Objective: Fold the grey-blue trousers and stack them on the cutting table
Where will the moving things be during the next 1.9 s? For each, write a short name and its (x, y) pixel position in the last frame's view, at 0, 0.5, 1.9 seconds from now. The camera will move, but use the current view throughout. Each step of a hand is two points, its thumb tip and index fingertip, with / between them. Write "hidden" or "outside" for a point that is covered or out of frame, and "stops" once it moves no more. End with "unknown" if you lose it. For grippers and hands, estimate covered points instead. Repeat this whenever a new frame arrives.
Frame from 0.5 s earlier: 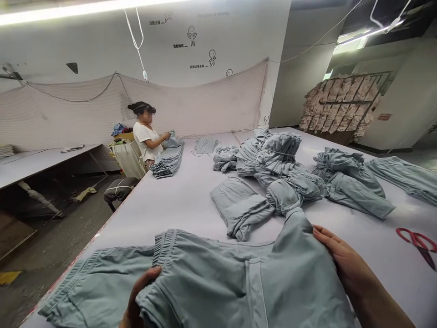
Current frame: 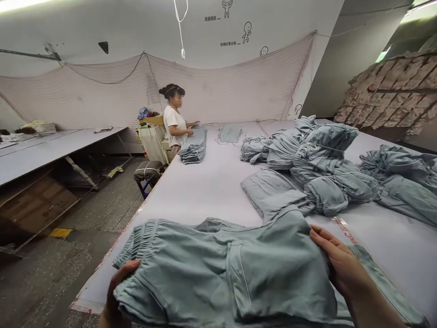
grey-blue cargo trousers: (234, 272) (218, 263) (217, 260)
left hand: (135, 269)/(135, 266) (136, 248)/(140, 240) (190, 295)/(202, 293)
right hand: (307, 234)/(301, 226) (274, 249)/(272, 248) (286, 281)/(287, 276)

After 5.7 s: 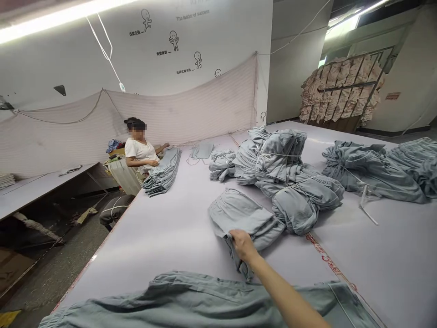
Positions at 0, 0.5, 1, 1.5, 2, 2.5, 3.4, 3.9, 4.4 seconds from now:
grey-blue cargo trousers: (244, 226) (271, 272) outside outside outside outside outside outside outside
right hand: (235, 237)/(228, 236) (271, 222)/(262, 222) (255, 237)/(254, 239) (279, 323)/(287, 322) outside outside/(281, 313) (234, 322)/(247, 313) outside outside

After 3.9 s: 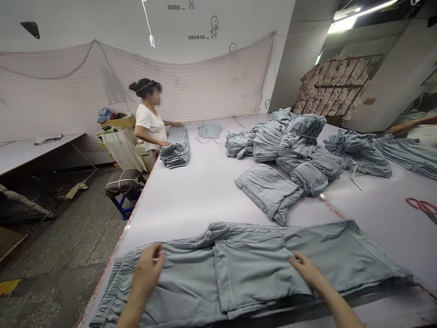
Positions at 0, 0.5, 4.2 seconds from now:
grey-blue cargo trousers: (236, 276) (236, 261) (250, 250)
left hand: (166, 251)/(164, 246) (207, 226)/(206, 218) (316, 292)/(318, 284)
right hand: (290, 257)/(288, 259) (292, 262)/(289, 262) (343, 218)/(341, 217)

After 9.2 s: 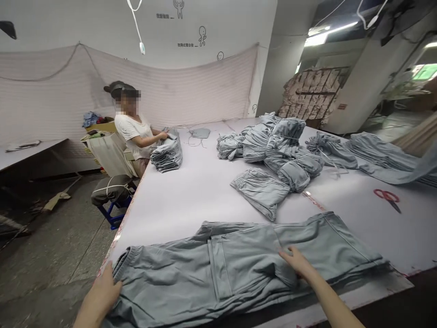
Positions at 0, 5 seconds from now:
grey-blue cargo trousers: (261, 191) (280, 245)
right hand: (279, 250)/(283, 249) (280, 226)/(273, 223)

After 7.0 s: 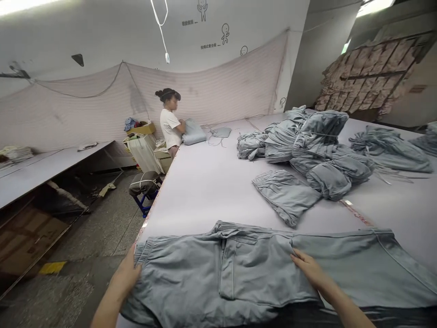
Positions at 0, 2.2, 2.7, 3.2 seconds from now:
grey-blue cargo trousers: (236, 272) (335, 239) (309, 214) (309, 214)
grey-blue cargo trousers: (285, 195) (285, 195) (285, 195) (294, 191)

